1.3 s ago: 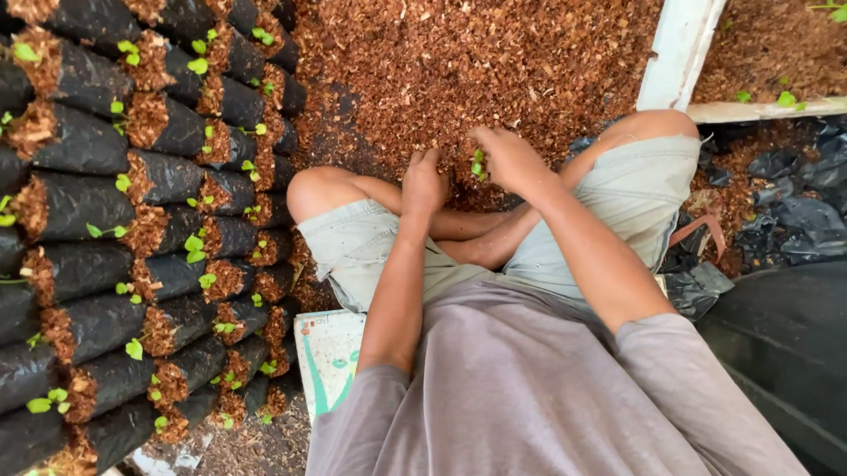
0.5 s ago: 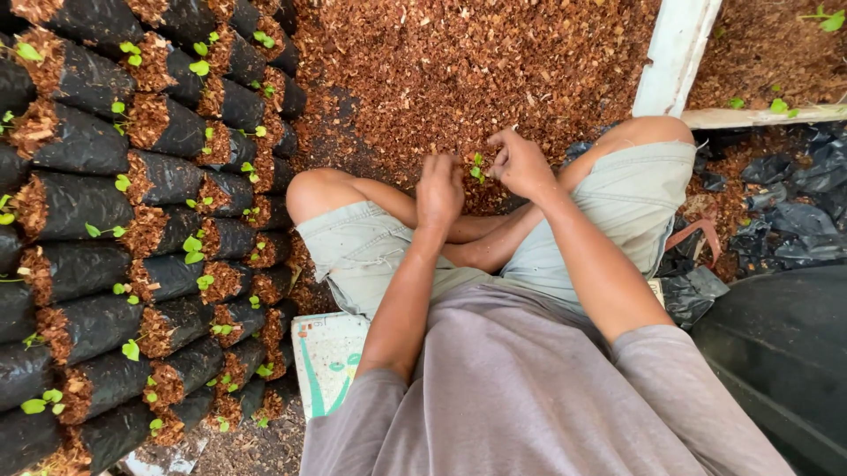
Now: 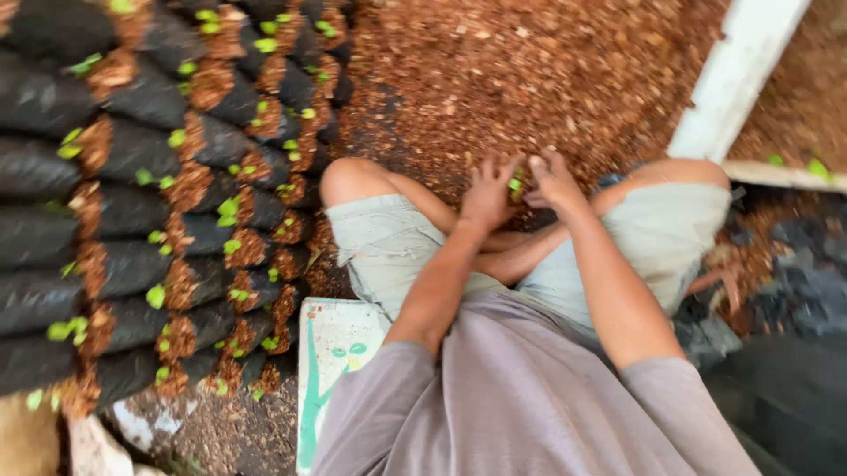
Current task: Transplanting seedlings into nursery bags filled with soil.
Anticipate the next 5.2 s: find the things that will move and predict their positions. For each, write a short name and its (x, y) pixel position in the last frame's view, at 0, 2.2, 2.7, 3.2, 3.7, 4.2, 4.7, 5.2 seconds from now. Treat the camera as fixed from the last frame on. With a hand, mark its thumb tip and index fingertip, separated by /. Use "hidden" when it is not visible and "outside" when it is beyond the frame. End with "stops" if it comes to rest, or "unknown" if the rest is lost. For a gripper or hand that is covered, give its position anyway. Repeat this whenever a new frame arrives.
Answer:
right hand: (532, 157)/(541, 153) (518, 192)/(526, 182) (509, 212)/(509, 203) (505, 219)/(505, 214) (517, 191)/(517, 177) (565, 149)/(543, 120) (526, 142)/(511, 128) (738, 234)/(762, 230)

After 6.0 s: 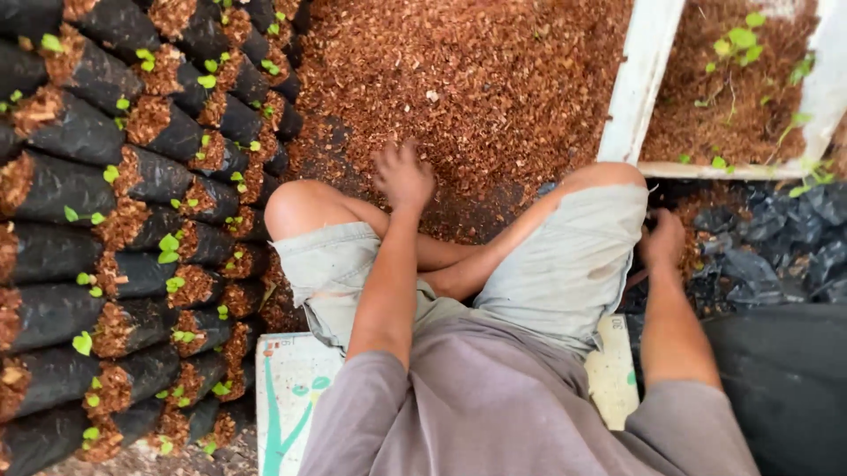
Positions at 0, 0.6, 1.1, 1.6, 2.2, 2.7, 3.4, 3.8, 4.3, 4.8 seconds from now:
black plastic nursery bag: hidden (714, 229) (704, 262) (485, 147) (476, 182) (454, 204) (461, 208) stops
left hand: (425, 168)/(412, 147) (511, 61)/(511, 56) (500, 33)/(510, 22) (92, 244)/(41, 152) (458, 205)/(449, 203) (441, 197)/(438, 181) (444, 215)/(440, 205) (434, 213)/(433, 200) (433, 214)/(429, 203) (434, 219)/(437, 205)
right hand: (642, 224)/(652, 213) (724, 244)/(718, 247) (716, 269)/(706, 275) (511, 148)/(511, 152) (484, 179)/(494, 190) (461, 214)/(473, 214) (476, 207)/(485, 212) (476, 211)/(485, 205) (469, 216)/(481, 207) (480, 210)/(482, 203)

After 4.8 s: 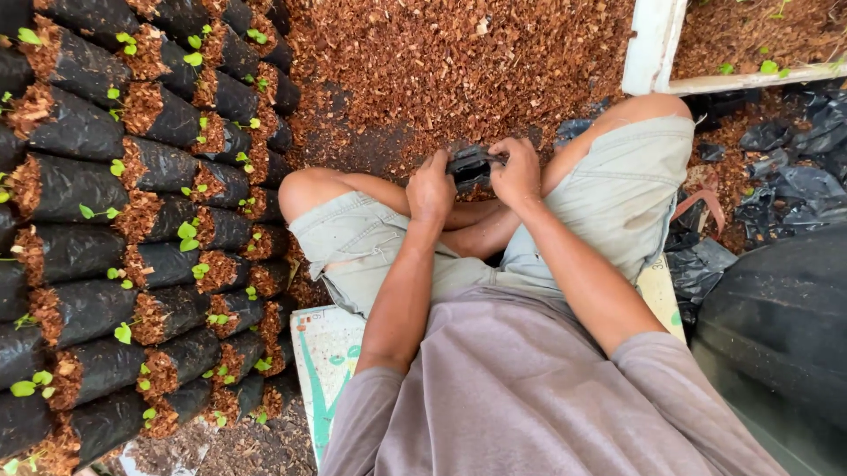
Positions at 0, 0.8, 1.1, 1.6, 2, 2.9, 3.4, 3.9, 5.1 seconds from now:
black plastic nursery bag: (471, 165) (471, 146) (476, 141) (464, 139) (461, 141) (472, 147) (472, 147) (461, 156) (462, 158)
left hand: (446, 178)/(447, 162) (460, 156)/(464, 157) (460, 147)/(473, 139) (438, 91)/(409, 63) (444, 94)/(421, 49) (476, 106)/(445, 93) (466, 147)/(447, 126) (434, 137)/(438, 121) (442, 130)/(429, 101)
right hand: (493, 161)/(493, 153) (490, 144)/(492, 134) (496, 140)/(496, 126) (480, 142)/(471, 134) (479, 140)/(473, 133) (476, 155)/(476, 131) (476, 160)/(479, 131) (476, 163)/(471, 139) (476, 165)/(469, 142)

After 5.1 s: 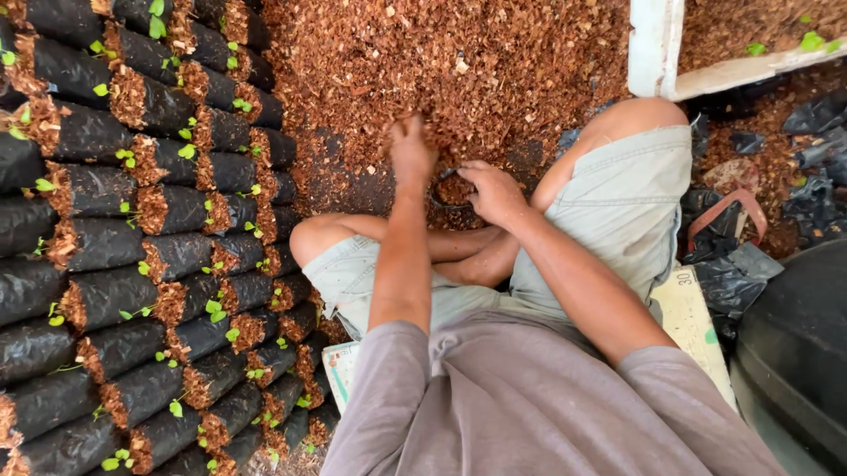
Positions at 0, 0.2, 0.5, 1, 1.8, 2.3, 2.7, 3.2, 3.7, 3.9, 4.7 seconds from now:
left hand: (434, 151)/(416, 124) (429, 154)/(408, 134) (461, 158)/(441, 149) (451, 179)/(434, 158) (457, 204)/(464, 200) (455, 204)/(462, 201) (461, 210)/(473, 191) (465, 154)/(423, 131) (443, 165)/(430, 140) (460, 167)/(445, 151) (455, 187)/(440, 162)
right hand: (466, 194)/(456, 171) (461, 187)/(451, 159) (463, 187)/(457, 167) (465, 192)/(456, 163) (468, 177)/(483, 187) (466, 179)/(478, 168) (470, 176)/(484, 178) (469, 187)/(471, 169) (474, 183)/(464, 175) (473, 184)/(467, 174) (472, 190)/(457, 165)

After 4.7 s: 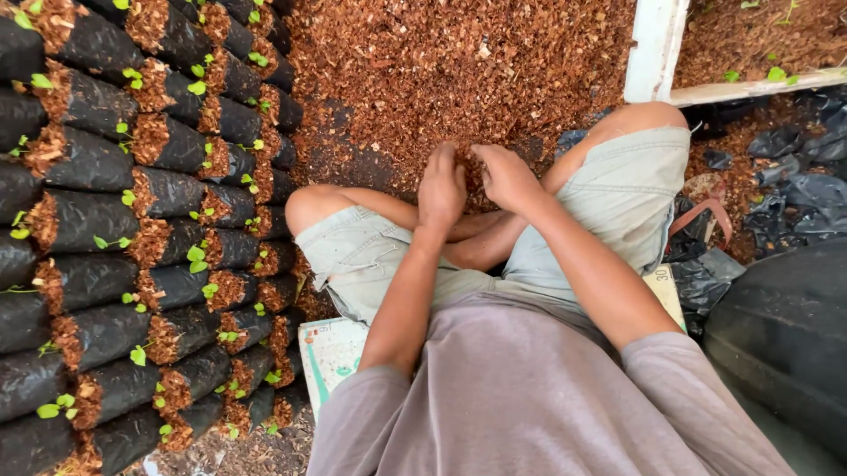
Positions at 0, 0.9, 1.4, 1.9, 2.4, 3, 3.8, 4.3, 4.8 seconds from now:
black plastic nursery bag: (470, 172) (486, 165) stops
bunch of green seedlings: hidden hidden hidden outside outside (513, 50) (481, 108) (465, 119) (477, 122)
left hand: (466, 169)/(456, 142) (428, 147)/(417, 135) (427, 145)/(416, 137) (431, 149)/(424, 143) (429, 158)/(425, 154) (508, 114)/(470, 69) (461, 128)/(464, 127) (461, 130)/(465, 129) (472, 136)/(473, 132)
right hand: (484, 170)/(473, 146) (805, 14)/(800, 17) unknown

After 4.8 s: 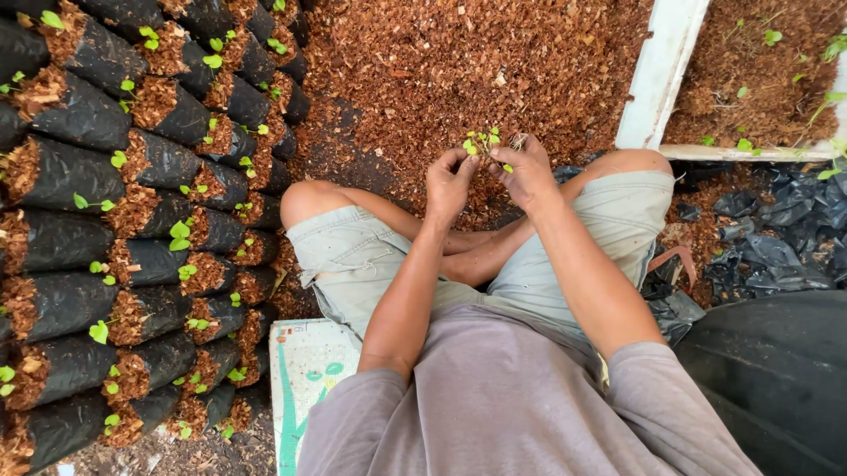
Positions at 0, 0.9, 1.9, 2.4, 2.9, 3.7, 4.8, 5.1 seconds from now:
bunch of green seedlings: (484, 143) (493, 147) (507, 125) (519, 119) (533, 119) (531, 121) (523, 134) (527, 133)
single green seedling: hidden hidden hidden (471, 135) (482, 123) (469, 120) (457, 159) hidden
left hand: (478, 155)/(478, 152) (475, 161)/(477, 162) (492, 138)/(492, 136) (481, 141)/(481, 143) (490, 129)/(491, 129) (476, 129)/(471, 119) (444, 166)/(447, 161) (444, 181)/(446, 176)
right hand: (489, 155)/(510, 139) (497, 148)/(518, 141) (515, 136)/(536, 115) (551, 111)/(544, 105) (549, 111)/(549, 113) (534, 123)/(554, 108) (512, 125)/(516, 123) (541, 110)/(551, 115)

